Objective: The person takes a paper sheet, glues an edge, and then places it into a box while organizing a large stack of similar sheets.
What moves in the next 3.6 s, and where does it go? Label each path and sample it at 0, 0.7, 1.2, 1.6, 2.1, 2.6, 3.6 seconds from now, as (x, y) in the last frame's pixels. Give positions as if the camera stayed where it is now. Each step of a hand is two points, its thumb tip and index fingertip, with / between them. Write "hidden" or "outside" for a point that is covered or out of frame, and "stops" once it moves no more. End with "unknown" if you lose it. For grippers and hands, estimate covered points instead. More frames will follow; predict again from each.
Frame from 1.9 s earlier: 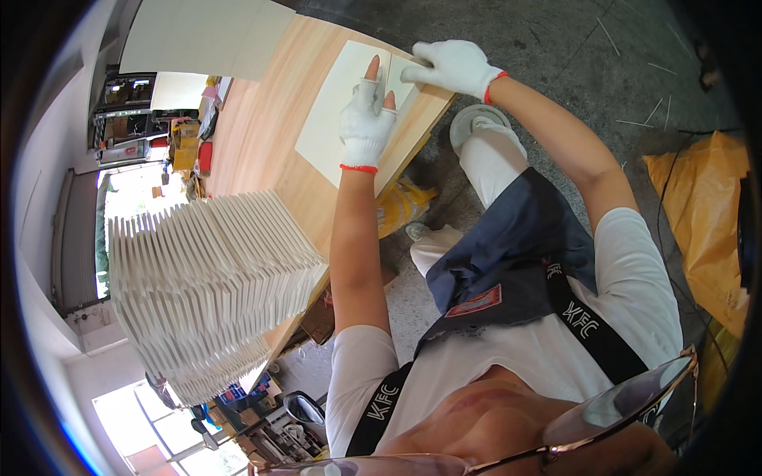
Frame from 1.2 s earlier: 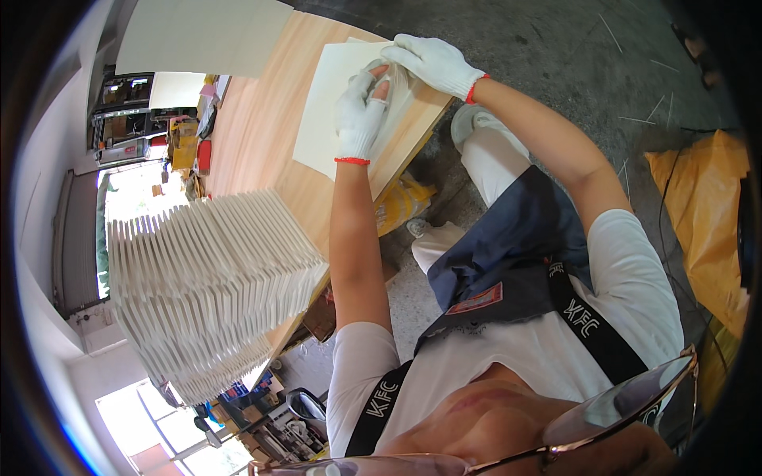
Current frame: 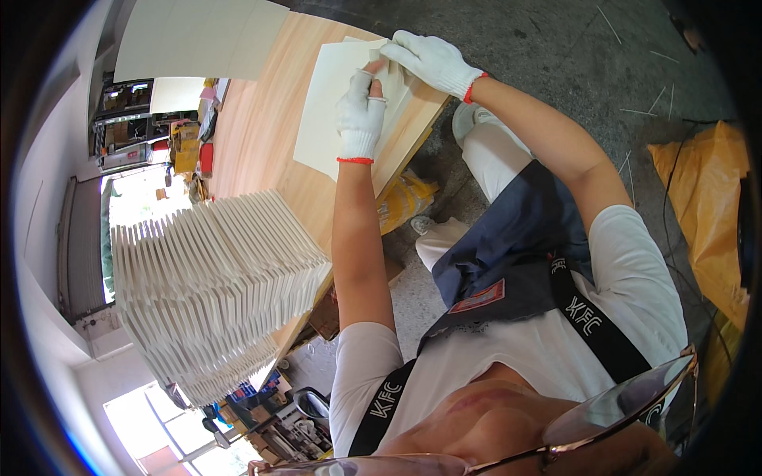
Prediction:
bundle of white paper sheets: (345, 112) (347, 112) (347, 112) (346, 112) (344, 112) (384, 135) (119, 307)
left hand: (383, 81)/(381, 64) (387, 86)/(390, 66) (398, 92)/(388, 72) (396, 89)/(389, 69) (395, 141)/(381, 125) (371, 191)/(385, 172) (118, 317)/(120, 302)
right hand: (389, 52)/(395, 53) (407, 68)/(412, 57) (400, 55)/(412, 55) (400, 55)/(413, 54) (383, 69)/(382, 78) (447, 77)/(443, 84) (467, 82)/(448, 105)

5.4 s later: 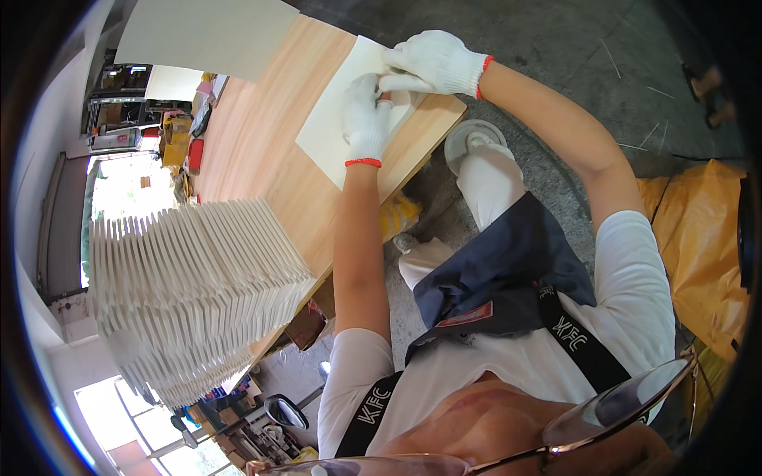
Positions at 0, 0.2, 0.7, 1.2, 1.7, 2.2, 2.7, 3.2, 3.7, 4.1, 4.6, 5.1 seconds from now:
left hand: (382, 93)/(382, 81) (387, 95)/(389, 81) (394, 97)/(386, 76) (400, 101)/(389, 79) (397, 99)/(391, 79) (387, 97)/(382, 69) (396, 98)/(392, 83) (400, 102)/(397, 71) (394, 88)/(389, 65) (399, 93)/(393, 74) stops
right hand: (388, 81)/(404, 66) (392, 64)/(403, 67) (406, 69)/(393, 62) (403, 69)/(395, 62) (406, 69)/(395, 63) (413, 68)/(434, 62) (399, 63)/(403, 64) (417, 59)/(423, 56) (411, 75)/(423, 68) (405, 60)/(407, 63) stops

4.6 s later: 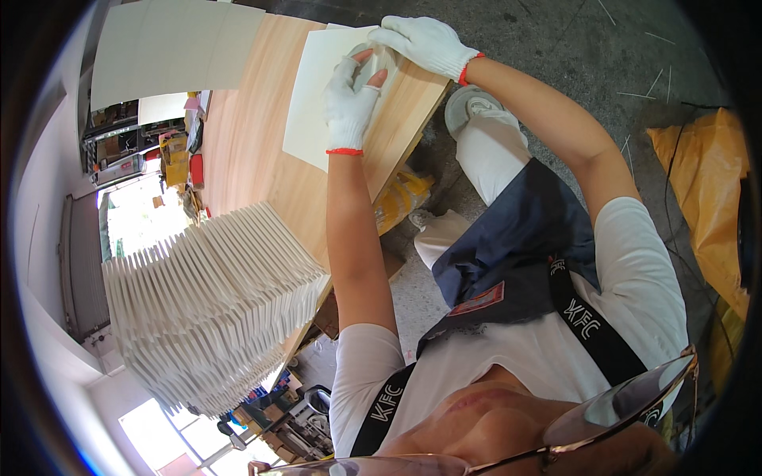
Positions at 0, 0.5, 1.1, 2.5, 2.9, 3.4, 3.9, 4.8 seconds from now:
right hand: (378, 38)/(384, 40) (379, 38)/(389, 39) (378, 41)/(386, 39) (375, 38)/(382, 39) (373, 40)/(389, 41) (377, 38)/(392, 41) (393, 23)/(409, 24) (388, 46)/(407, 47)

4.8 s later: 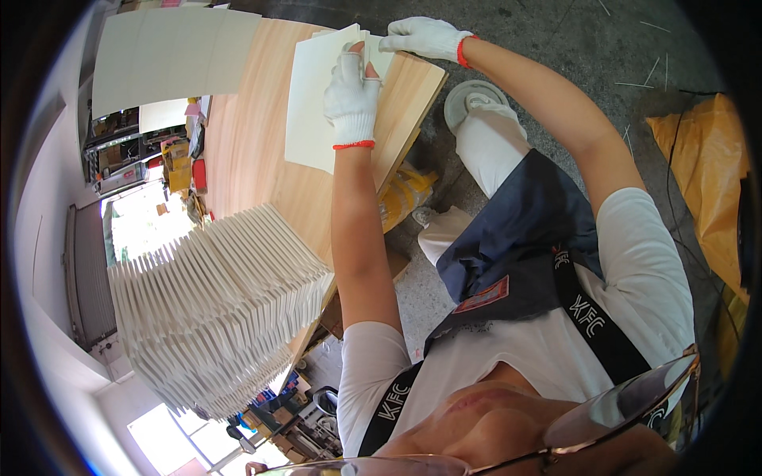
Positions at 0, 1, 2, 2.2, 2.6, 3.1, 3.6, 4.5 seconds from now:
bundle of white paper sheets: (331, 100) (324, 124) (123, 355) (126, 351) (131, 351) hidden hidden hidden
left hand: (370, 68)/(358, 44) (316, 201)/(323, 172) (128, 369)/(127, 355) (130, 366)/(131, 349) (133, 382)/(135, 351) (262, 406)/(241, 403) (316, 298)/(328, 280) (317, 314)/(331, 300)
right hand: (382, 46)/(402, 45) (385, 44)/(385, 52) (426, 40)/(392, 63) (433, 39)/(399, 61) (429, 44)/(396, 69) (401, 139)/(383, 153) (265, 206)/(276, 191) unknown

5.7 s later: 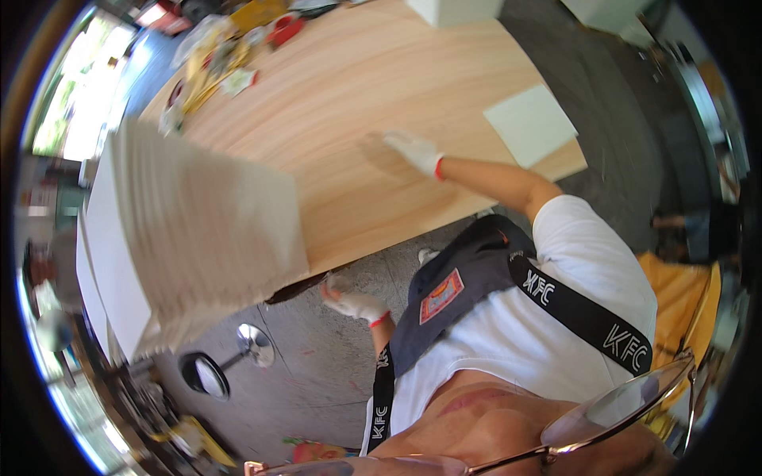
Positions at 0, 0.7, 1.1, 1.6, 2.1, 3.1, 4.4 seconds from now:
thin bundle of white paper sheets: (531, 125) (531, 101) outside outside outside outside (597, 11)
tall neat stack of white sheets: (455, 10) (455, 10) (455, 10) (455, 10) outside (468, 55) (621, 91)
left hand: (331, 290)/(323, 282) (479, 138)/(468, 136) outside outside (375, 13)/(371, 16) (425, 67)/(423, 67) (595, 71)/(577, 35)
right hand: (386, 140)/(386, 133) (560, 97)/(561, 101) outside outside outside (525, 34)/(507, 37) (657, 36)/(655, 53)

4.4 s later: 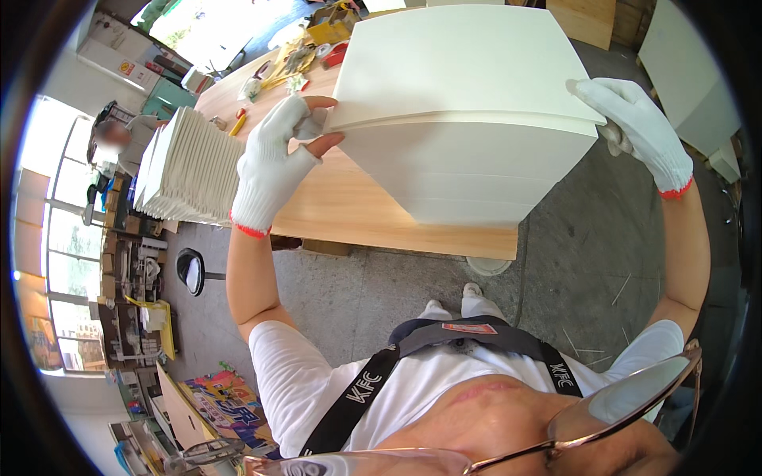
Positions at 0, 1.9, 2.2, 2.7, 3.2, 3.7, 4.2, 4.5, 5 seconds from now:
thin bundle of white paper sheets: (458, 65) (463, 58) (457, 48) hidden hidden hidden hidden hidden hidden
left hand: (338, 138)/(327, 108) (336, 111)/(356, 66) outside (498, 47)/(490, 30) (517, 73)/(546, 55) (523, 83)/(541, 46) (525, 90)/(533, 58) (526, 88)/(536, 51) (519, 59)/(543, 39)
right hand: (574, 84)/(594, 121) (587, 142)/(603, 145) (584, 134)/(605, 133) (584, 96)/(599, 130) (577, 35)/(580, 48) (605, 56)/(590, 72) (599, 56)/(587, 66) (600, 55)/(586, 70) (597, 55)/(587, 82)

